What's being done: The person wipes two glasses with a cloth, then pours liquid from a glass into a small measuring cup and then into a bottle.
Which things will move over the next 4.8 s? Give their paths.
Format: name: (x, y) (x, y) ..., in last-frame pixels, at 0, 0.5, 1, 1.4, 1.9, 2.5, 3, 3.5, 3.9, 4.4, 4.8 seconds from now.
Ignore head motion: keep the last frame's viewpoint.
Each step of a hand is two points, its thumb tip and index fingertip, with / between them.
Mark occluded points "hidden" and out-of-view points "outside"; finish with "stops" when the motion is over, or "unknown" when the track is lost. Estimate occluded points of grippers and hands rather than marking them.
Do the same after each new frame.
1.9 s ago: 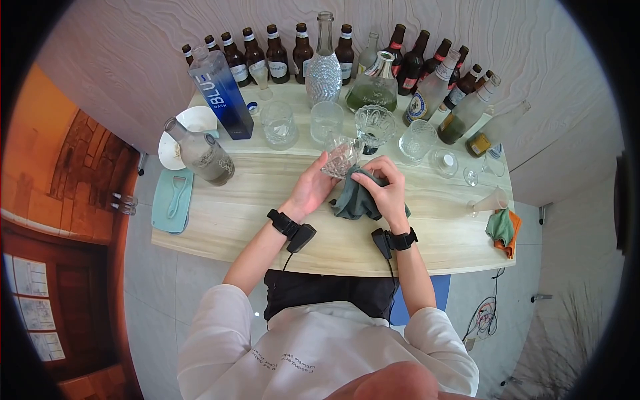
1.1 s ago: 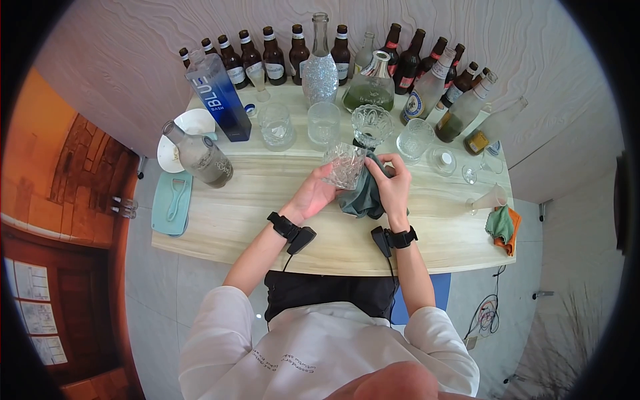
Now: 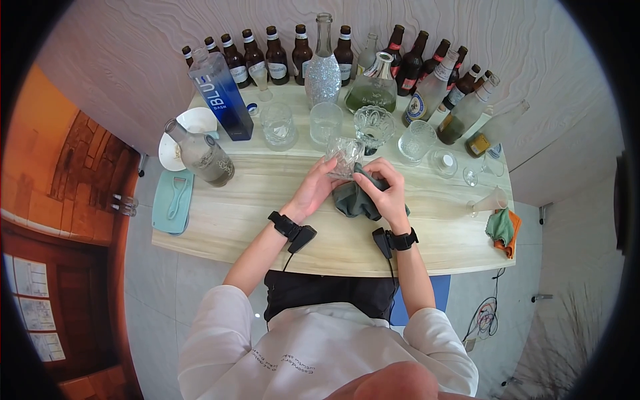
left hand: (335, 159)/(347, 151) (347, 177)/(356, 159) (334, 162)/(341, 145) (340, 169)/(351, 155) (330, 160)/(344, 148) (335, 161)/(351, 155) (337, 163)/(343, 150) (337, 163)/(350, 155) (321, 152)/(340, 148) (328, 151)/(346, 148) (346, 174)/(352, 158)
right hand: (356, 178)/(364, 175) (375, 161)/(377, 160) (355, 177)/(360, 173) (369, 164)/(374, 159) (355, 178)/(359, 169) (369, 163)/(372, 159) (353, 179)/(357, 172) (372, 163)/(376, 157) (354, 177)/(358, 170) (355, 175)/(360, 168) (371, 163)/(376, 158)

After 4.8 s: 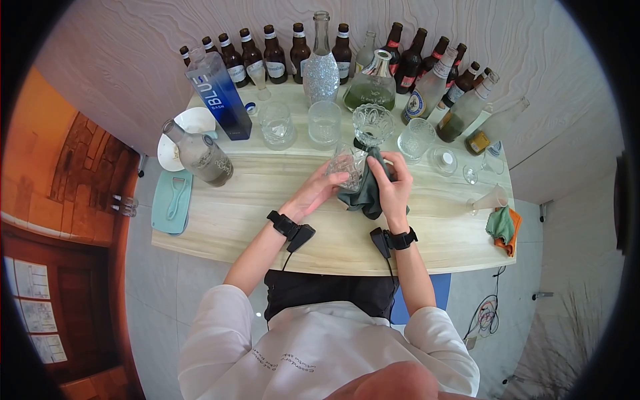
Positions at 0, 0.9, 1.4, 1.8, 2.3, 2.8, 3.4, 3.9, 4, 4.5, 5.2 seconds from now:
clear cut-glass tumbler: (347, 168) (336, 160) (344, 162) (334, 164) (333, 160) (332, 161) (333, 155) (337, 165) (340, 168) (331, 155) (333, 161)
dark gray-green cloth: (366, 187) (356, 191) (366, 185) (359, 191) (356, 192) (355, 194) (353, 192) (358, 190) (362, 188) (354, 192) (355, 192)
left hand: (344, 173)/(351, 157) (337, 166)/(344, 148) (336, 161)/(354, 159) (330, 161)/(342, 150) (334, 160)/(339, 147) (323, 158)/(341, 146) (322, 153)/(334, 140) (341, 167)/(338, 148) (342, 169)/(343, 150) (317, 150)/(340, 144) (333, 162)/(343, 147)
right hand: (370, 162)/(375, 157) (358, 174)/(359, 162) (369, 163)/(372, 154) (360, 170)/(361, 160) (357, 173)/(359, 162) (355, 173)/(357, 164) (355, 173)/(359, 163) (359, 170)/(364, 162) (364, 167)/(369, 160) (356, 174)/(360, 165) (356, 171)/(361, 163)

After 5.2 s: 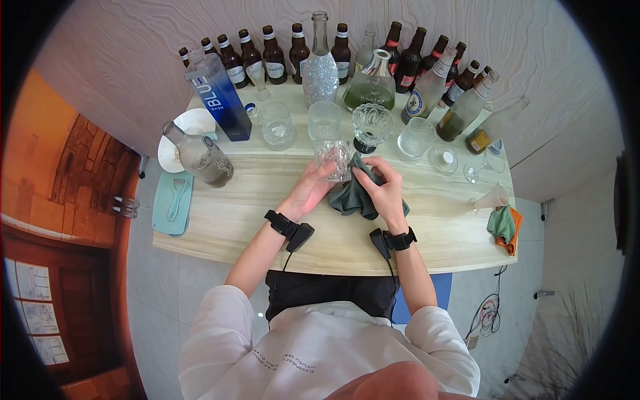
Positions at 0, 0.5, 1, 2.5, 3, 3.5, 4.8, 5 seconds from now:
left hand: (333, 163)/(342, 147) (327, 157)/(341, 145) (320, 152)/(339, 149) (326, 156)/(342, 149) (339, 169)/(345, 153) (327, 157)/(346, 152) stops
right hand: (356, 171)/(361, 163) (362, 165)/(363, 158) (356, 171)/(359, 164) (356, 172)/(361, 166) (367, 164)/(371, 157) (361, 170)/(364, 161) stops

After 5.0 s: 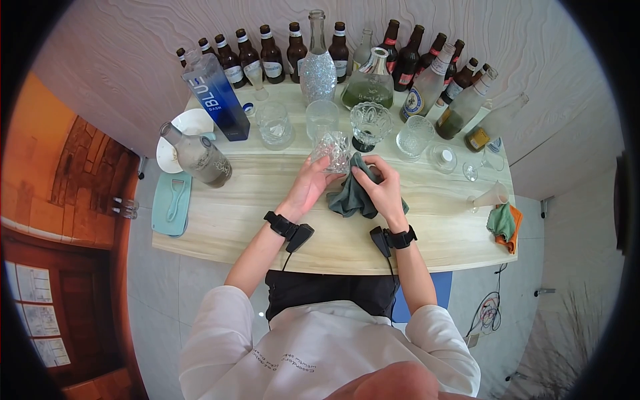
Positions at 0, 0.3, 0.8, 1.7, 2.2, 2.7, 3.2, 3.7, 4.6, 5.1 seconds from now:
clear cut-glass tumbler: (332, 153) (333, 161) (338, 163) (346, 164) (329, 154) (339, 165) (333, 156) (338, 160) (336, 159) (338, 151)
dark gray-green cloth: (353, 191) (353, 191) (359, 187) (365, 184) (351, 193) (358, 189) stops
left hand: (324, 156)/(337, 144) (332, 161)/(339, 148) (328, 157)/(343, 149) (331, 156)/(349, 153) (317, 151)/(336, 144) (329, 162)/(345, 150) (323, 153)/(335, 145) (330, 159)/(344, 151) (335, 162)/(340, 145) (323, 152)/(337, 142)
right hand: (356, 170)/(359, 163) (355, 172)/(360, 165) (362, 162)/(364, 155) (371, 157)/(373, 150) (353, 173)/(355, 165) (362, 164)/(366, 157) (356, 171)/(359, 163) (356, 169)/(361, 161) stops

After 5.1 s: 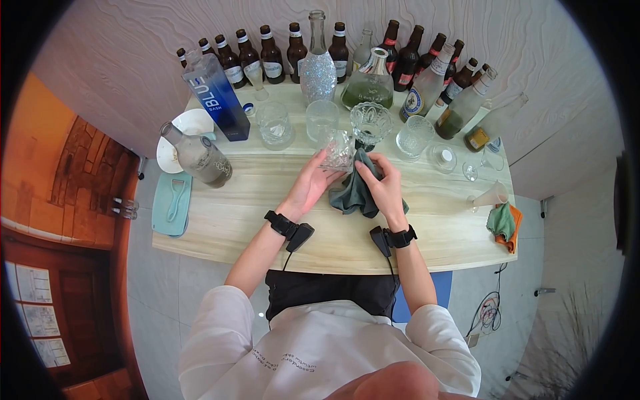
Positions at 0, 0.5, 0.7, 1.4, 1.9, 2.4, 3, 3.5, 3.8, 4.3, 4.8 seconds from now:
left hand: (323, 152)/(337, 142) (338, 166)/(345, 148) (322, 152)/(338, 144) (324, 155)/(343, 148) (327, 160)/(336, 143) (317, 147)/(340, 143) (330, 158)/(342, 144) stops

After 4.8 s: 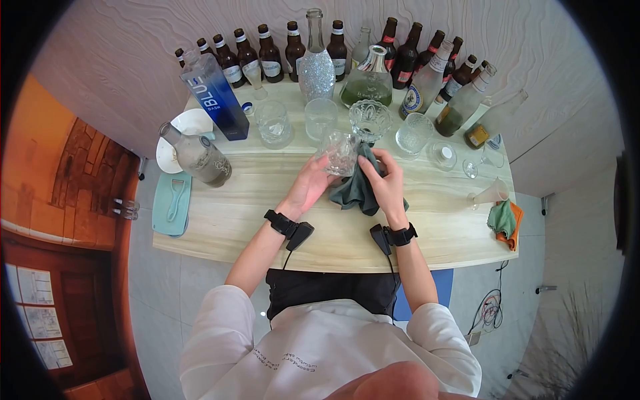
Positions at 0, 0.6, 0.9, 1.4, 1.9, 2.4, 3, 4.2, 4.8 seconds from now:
left hand: (325, 156)/(341, 142) (331, 160)/(341, 147) (317, 148)/(341, 143) (328, 157)/(340, 145) (319, 150)/(334, 142) (331, 162)/(344, 147) (311, 144)/(337, 141) (314, 150)/(341, 148) (327, 159)/(348, 154)
right hand: (361, 159)/(365, 152) (364, 160)/(368, 151) (357, 163)/(360, 153) (359, 163)/(363, 154) (351, 172)/(353, 163) (367, 157)/(371, 150) (356, 169)/(358, 161) (358, 164)/(360, 156) (366, 158)/(369, 150)

